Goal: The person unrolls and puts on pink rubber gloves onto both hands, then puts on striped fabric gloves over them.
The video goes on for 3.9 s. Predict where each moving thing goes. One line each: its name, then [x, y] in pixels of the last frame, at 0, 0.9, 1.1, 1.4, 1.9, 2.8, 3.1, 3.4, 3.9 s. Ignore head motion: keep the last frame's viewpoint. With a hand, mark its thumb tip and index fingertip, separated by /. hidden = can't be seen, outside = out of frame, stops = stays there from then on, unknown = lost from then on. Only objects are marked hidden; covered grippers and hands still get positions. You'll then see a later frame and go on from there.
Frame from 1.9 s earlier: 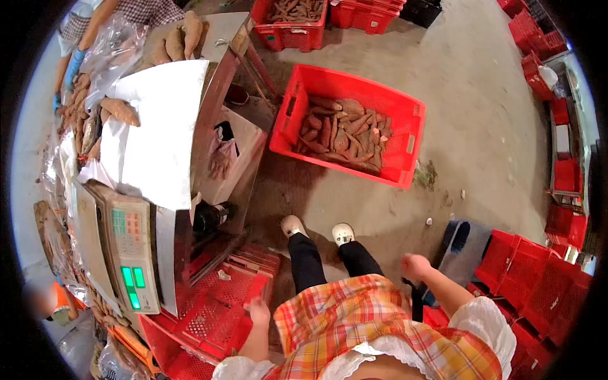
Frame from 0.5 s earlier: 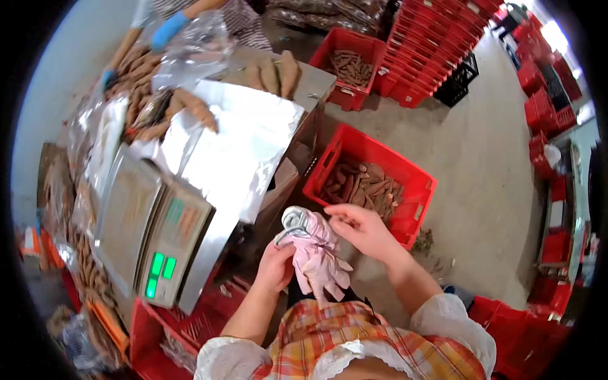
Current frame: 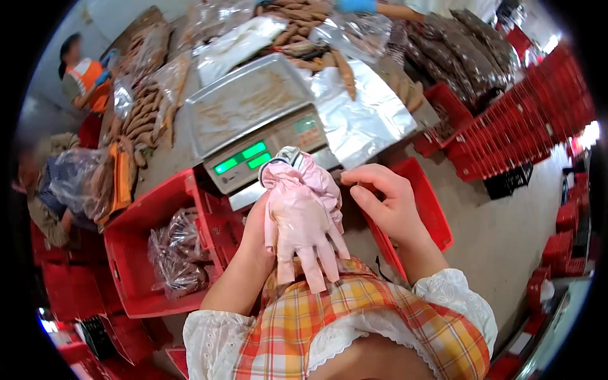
pink rubber glove: [302, 220] [168, 124] [160, 112] [170, 114] [158, 127] [115, 156] [127, 142] [139, 143] [139, 136]
pink rubber glove: [321, 182] [172, 105] [151, 101] [145, 120] [144, 168] [134, 175] [140, 174] [147, 173] [134, 171]
left hand: [284, 186]/[306, 184] [160, 130]/[169, 121] [146, 118]/[154, 110] [145, 137]/[148, 135] [131, 155]/[139, 148] [99, 174]/[105, 160] [138, 158]/[122, 156] [150, 174]/[141, 170] [136, 175]/[129, 163]
right hand: [355, 193]/[348, 178] [208, 146]/[190, 122] [206, 128]/[195, 115] [196, 72]/[204, 77] [182, 80]/[185, 87] [193, 198]/[188, 196] [131, 161]/[133, 150] [149, 151]/[149, 151] [151, 144]/[153, 148]

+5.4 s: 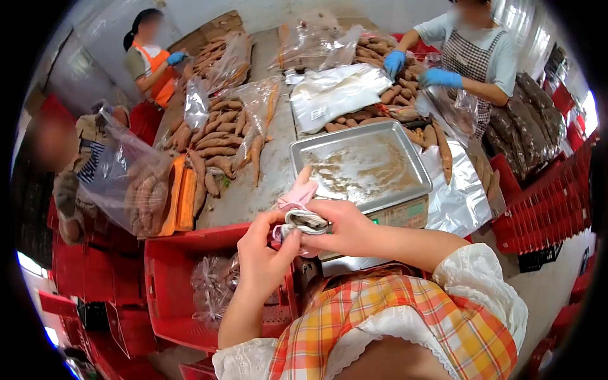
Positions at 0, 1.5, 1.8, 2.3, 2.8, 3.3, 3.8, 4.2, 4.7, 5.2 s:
pink rubber glove: [298, 194] [297, 301] [293, 290] [308, 268] [405, 220] [432, 208] [420, 212] [396, 202] [401, 200] [409, 205]
pink rubber glove: hidden hidden hidden hidden [398, 254] [395, 249] [391, 243] [387, 239] [363, 254] hidden
striped fabric glove: [306, 221] [319, 269] [317, 282] [340, 276] [453, 205] [449, 203] stops
striped fabric glove: [283, 234] [285, 326] [278, 327] [300, 299] [384, 260] [382, 255] [380, 253] [379, 251] [349, 271] hidden
left hand: [292, 232]/[281, 215] [295, 308]/[301, 306] [286, 305]/[290, 297] [275, 261]/[291, 265] [404, 227]/[405, 221] [399, 222]/[397, 209] [411, 212]/[416, 201] [395, 205]/[394, 203] [369, 223]/[375, 223] [392, 220]/[388, 198]
right hand: [303, 238]/[298, 215] [312, 246]/[314, 250] [313, 259]/[306, 264] [393, 246]/[383, 250] [482, 204]/[482, 191] [456, 199]/[452, 194] [433, 190]/[425, 192] [413, 200]/[402, 204] [428, 180]/[424, 181] [420, 181]/[416, 186]

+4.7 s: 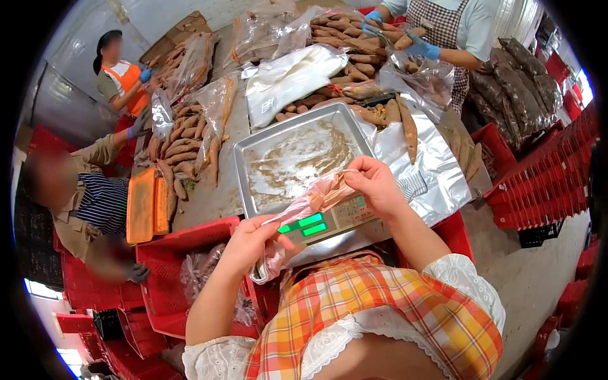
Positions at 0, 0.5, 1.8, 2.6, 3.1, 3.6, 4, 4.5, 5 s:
pink rubber glove: [313, 199] [318, 206] [294, 207] [243, 256] [253, 257] [257, 249] [247, 242] [244, 236] [250, 236]
pink rubber glove: [275, 256] hidden [274, 244] hidden hidden hidden hidden hidden hidden
striped fabric glove: [260, 274] hidden [265, 260] [225, 302] hidden hidden hidden hidden hidden
left hand: [279, 226]/[291, 224] [301, 223]/[296, 199] [279, 204]/[273, 203] [244, 255]/[241, 245] [240, 262]/[237, 251] [243, 257]/[239, 244] [234, 259]/[230, 240] [222, 243]/[218, 237] [223, 243]/[218, 235]
right hand: [344, 175]/[344, 174] [326, 179]/[325, 184] [308, 206]/[311, 198] [253, 246]/[257, 235] [259, 242]/[269, 237] [264, 236]/[271, 237] [257, 227]/[255, 229] [260, 244]/[238, 215] [261, 262]/[221, 228]

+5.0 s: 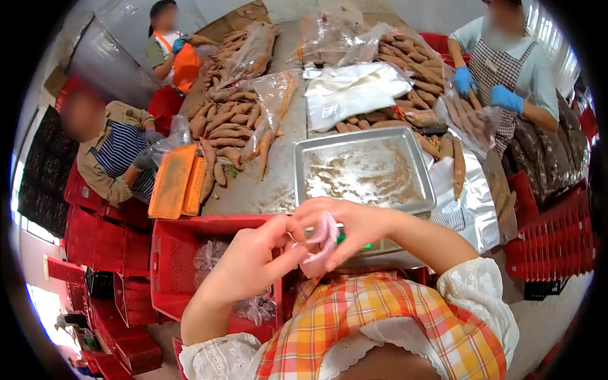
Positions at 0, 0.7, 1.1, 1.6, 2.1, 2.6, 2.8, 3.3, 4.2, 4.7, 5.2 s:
pink rubber glove: [319, 245] [301, 207] [289, 221] [273, 223] [443, 182] [477, 207] [469, 211] stops
pink rubber glove: hidden hidden hidden [307, 263] [314, 256] [346, 239] [349, 220] [320, 194] [329, 192] [336, 193] [337, 192]
striped fabric glove: hidden [301, 282] [313, 280] [300, 274] [305, 268] [331, 224] [331, 209] [342, 211] [345, 209] [353, 209] [353, 207]
left hand: [301, 250]/[296, 241] [312, 244]/[317, 254] [311, 243]/[323, 232] [307, 235]/[321, 226] [311, 245]/[320, 229] [320, 212]/[321, 193] [316, 206]/[315, 183] [334, 224]/[329, 202] [77, 294]/[64, 255] [96, 281]/[94, 243] [107, 274]/[111, 235]
right hand: [335, 275]/[296, 233] [318, 221]/[325, 225] [322, 190]/[254, 188] [313, 194]/[311, 198] [482, 144]/[480, 149] [500, 187]/[500, 184] [488, 187]/[497, 181] [353, 216]/[346, 200] [351, 208]/[345, 194] [357, 210]/[351, 195] [358, 207]/[353, 193]

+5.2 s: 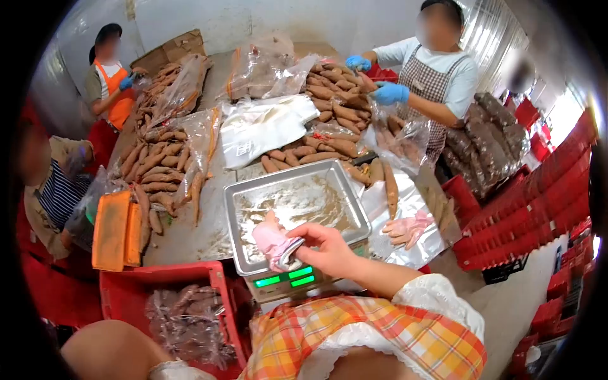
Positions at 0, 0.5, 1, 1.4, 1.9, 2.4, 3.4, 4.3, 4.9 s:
pink rubber glove: [271, 239] [272, 237] [280, 217] [279, 217] [282, 222] [280, 218] [245, 243] [282, 262] [287, 268]
striped fabric glove: [289, 252] [289, 249] [313, 222] [321, 212] [319, 218] [308, 214] [273, 229] [333, 232] [435, 217]
left hand: [86, 359]/[78, 325] [91, 359]/[88, 331] [95, 355]/[95, 331] [94, 357]/[96, 334] [94, 369]/[95, 348] unknown
right hand: [294, 251]/[287, 237] [296, 248]/[288, 234] [307, 219]/[297, 208] [306, 205]/[293, 201] [308, 213]/[296, 208] [305, 212]/[294, 207] [280, 224]/[272, 218] [348, 204]/[349, 211] [452, 212]/[448, 211]

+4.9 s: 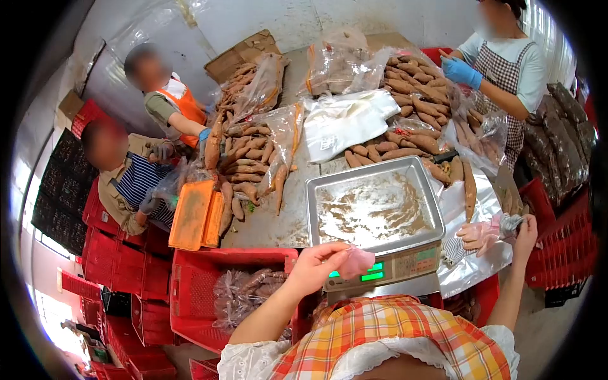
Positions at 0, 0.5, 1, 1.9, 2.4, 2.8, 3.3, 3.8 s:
pink rubber glove: [355, 261] [338, 235] [299, 209] [314, 212] [365, 261] [412, 246] [428, 244] [454, 253]
striped fabric glove: [508, 224] hidden hidden [486, 227] stops
left hand: [344, 255]/[350, 251] [333, 257]/[342, 235] [264, 210]/[264, 196] [293, 212]/[294, 208] [344, 254]/[344, 246] [403, 270]/[416, 272] [413, 253]/[430, 258] [443, 254]/[462, 211]
right hand: [524, 221]/[521, 219] [371, 252]/[362, 206] [303, 211]/[300, 203] [331, 216]/[326, 213] [352, 282]/[353, 225] [413, 280]/[417, 276] [403, 300]/[408, 298] [402, 308]/[405, 306]

